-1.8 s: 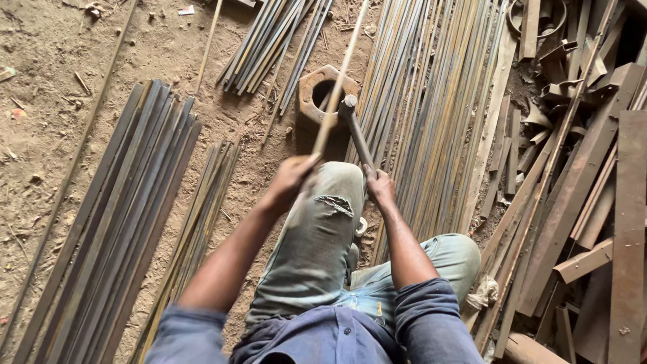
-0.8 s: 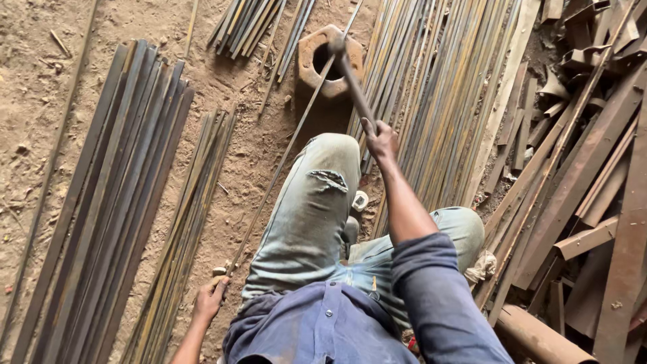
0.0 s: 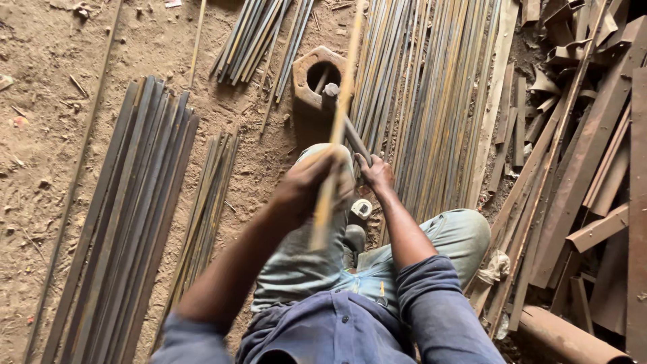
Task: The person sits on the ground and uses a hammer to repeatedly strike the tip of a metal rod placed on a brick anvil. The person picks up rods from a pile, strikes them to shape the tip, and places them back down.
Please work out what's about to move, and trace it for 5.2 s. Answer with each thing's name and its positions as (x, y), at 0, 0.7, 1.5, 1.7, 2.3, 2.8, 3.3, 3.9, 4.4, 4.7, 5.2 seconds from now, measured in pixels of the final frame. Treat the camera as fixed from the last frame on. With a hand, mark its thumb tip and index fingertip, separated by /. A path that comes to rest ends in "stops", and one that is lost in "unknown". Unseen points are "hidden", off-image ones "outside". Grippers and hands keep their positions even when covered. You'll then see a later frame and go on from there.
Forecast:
hammer with steel head: (349, 126) (344, 117) (375, 86) (395, 51) (389, 38) (357, 117) (350, 124) stops
long thin square metal rod: (341, 116) (427, 97) (313, 94) (313, 106) (299, 129) (285, 128) (295, 114) (290, 115) (292, 114) (289, 116) (289, 119)
left hand: (325, 159)/(341, 160) (409, 83)/(433, 95) (274, 183)/(275, 187) (262, 205)/(263, 209) (236, 250)/(239, 254) (233, 250)/(234, 249) (281, 166)/(278, 156) (274, 169)/(270, 156) (277, 169)/(275, 154) (271, 172)/(264, 161) (266, 186)/(266, 187)
right hand: (358, 157)/(366, 159) (358, 165)/(368, 151) (384, 131)/(378, 144) (386, 107)/(380, 113) (386, 93)/(377, 103) (364, 145)/(369, 157) (364, 156)/(366, 162) stops

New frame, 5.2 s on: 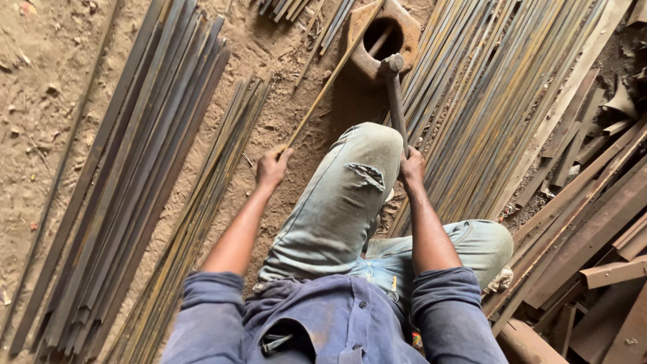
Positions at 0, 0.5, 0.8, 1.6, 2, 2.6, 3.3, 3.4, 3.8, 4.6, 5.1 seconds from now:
hammer with steel head: (396, 103) (417, 88) (388, 89) (382, 86) (376, 77) (378, 66) (390, 84) (386, 90) (365, 78) (361, 83) (380, 88)
long thin square metal rod: (330, 81) (358, 42) (357, 40) (361, 29) (360, 32) (356, 34) (355, 36) (356, 37) (353, 52) (363, 30) (360, 31)
left hand: (289, 151)/(288, 151) (327, 101)/(322, 97) (332, 98)/(328, 96) (334, 93)/(329, 89) (335, 91)/(330, 88) (330, 93)/(327, 92) (321, 93)/(325, 112) (321, 94)/(324, 113) (323, 96)/(328, 114) (326, 96)/(326, 111) (329, 94)/(324, 100)
right hand: (397, 144)/(397, 153) (414, 141)/(405, 151) (393, 123)/(392, 134) (385, 127)/(390, 138) (379, 122)/(379, 135) (385, 122)/(384, 130) (386, 137)/(377, 152) (382, 136)/(373, 149) (367, 128)/(360, 141) (370, 127)/(365, 145) (386, 129)/(388, 138)

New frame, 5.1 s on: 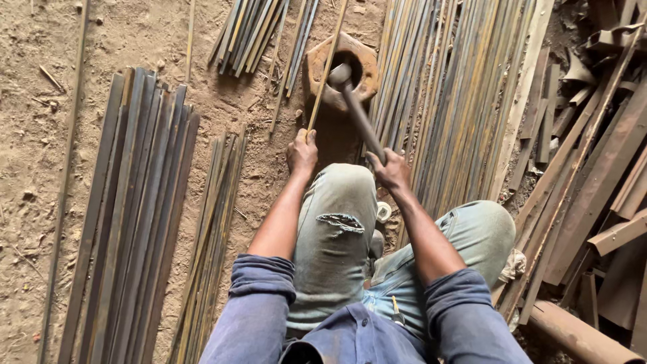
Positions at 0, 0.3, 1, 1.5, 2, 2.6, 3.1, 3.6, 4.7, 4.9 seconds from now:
hammer with steel head: (359, 114) (383, 92) (368, 110) (373, 115) (395, 123) (404, 124) (377, 91) (371, 83) (365, 103) (377, 88)
right hand: (374, 150)/(379, 157) (383, 145)/(384, 149) (372, 148)/(380, 158) (377, 154)/(380, 166) (396, 154)/(392, 171) (403, 145)/(389, 159) (385, 127)/(382, 123) (377, 125)/(376, 114) (378, 131)/(380, 131) (381, 123)/(383, 125)

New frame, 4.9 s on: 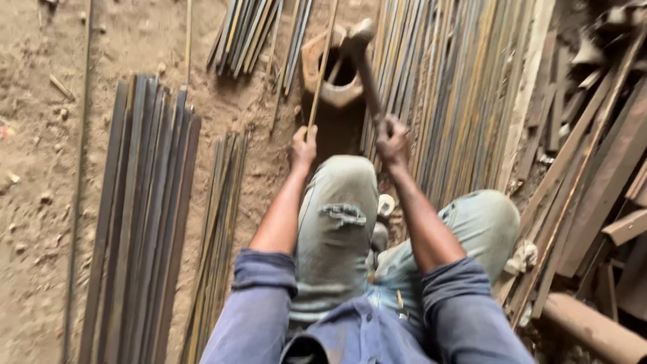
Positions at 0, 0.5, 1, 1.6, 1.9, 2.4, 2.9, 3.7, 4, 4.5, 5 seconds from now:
hammer with steel head: (369, 83) (335, 104) (354, 89) (341, 107) (339, 98) (340, 107) (341, 103) (338, 102) (338, 110) (337, 102) (333, 101)
left hand: (313, 127)/(311, 136) (305, 126)/(311, 144) (306, 130)/(312, 148) (307, 131)/(312, 148) (307, 131)/(312, 149) (308, 130)/(314, 148) (309, 130)/(315, 149) (306, 133)/(311, 152) stops
right hand: (375, 117)/(378, 120) (355, 132)/(352, 135) (367, 125)/(358, 139) (353, 133)/(351, 142) (351, 133)/(348, 141) (354, 131)/(351, 144) (356, 134)/(353, 138) (353, 132)/(353, 143) (352, 132)/(353, 139) (353, 129)/(350, 140) (348, 132)/(349, 145)

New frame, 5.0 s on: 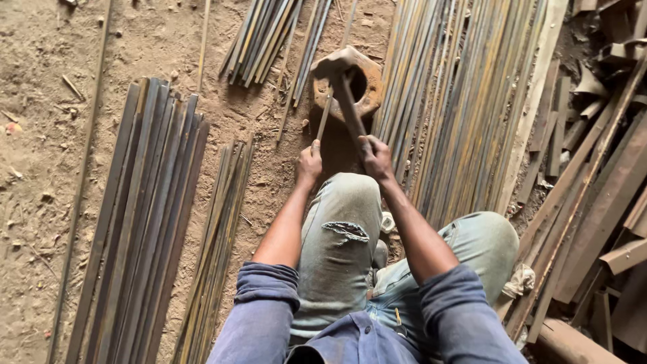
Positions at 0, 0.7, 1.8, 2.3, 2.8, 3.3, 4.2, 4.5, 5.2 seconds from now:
hammer with steel head: (348, 106) (357, 111) hidden (352, 126) (352, 125) (353, 113) (355, 87) (367, 113) (362, 111)
long thin square metal rod: (336, 75) (336, 72) (389, 66) (506, 15) (520, 15) (458, 13) (327, 70) (320, 70) (483, 84)
left hand: (316, 139)/(318, 153) (319, 136)/(320, 145) (370, 127)/(389, 105) (478, 36)/(519, 43) (490, 21)/(516, 59) (429, 39)/(465, 46) (302, 152)/(305, 161) (294, 162)/(294, 168) (470, 98)/(497, 119)
right hand: (360, 137)/(360, 150) (368, 130)/(365, 146) (375, 182)/(380, 179) (377, 178)/(383, 175) (375, 179)/(378, 179) (375, 176)/(378, 191) (367, 117)/(369, 126) (377, 143)/(379, 149) (377, 168)/(383, 160)

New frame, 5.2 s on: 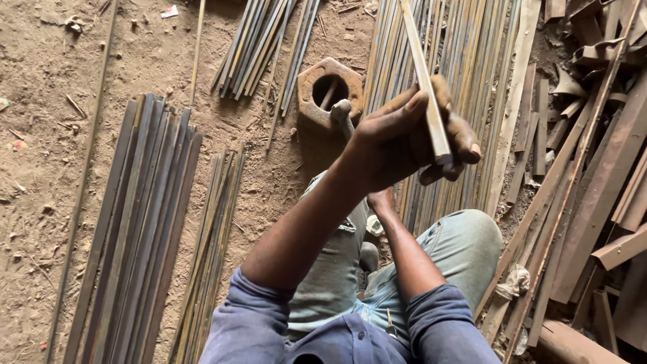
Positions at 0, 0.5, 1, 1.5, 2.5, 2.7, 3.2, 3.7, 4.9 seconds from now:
hammer with steel head: (348, 126) (356, 127) (367, 127) (370, 64) (346, 129) (351, 149) (359, 161) (351, 126) (377, 52)
long thin square metal rod: (425, 83) (364, 90) (293, 134) (293, 137) (393, 149) (434, 146) (452, 153) (399, 146) (298, 125)
left hand: (415, 96)/(440, 113) (351, 96)/(386, 105) (275, 223)/(278, 230) (261, 266)/(259, 263) (376, 168)/(403, 121) (413, 149)/(451, 120) (427, 134)/(455, 171) (385, 153)/(411, 165) (264, 238)/(264, 239)
right hand: (365, 180)/(370, 172) (363, 184)/(363, 182) (379, 159)/(374, 176) (371, 111)/(359, 111) (367, 162)/(377, 151) (395, 160)/(412, 156) (396, 152)/(410, 155) (371, 161)/(374, 172) (377, 105)/(371, 116)

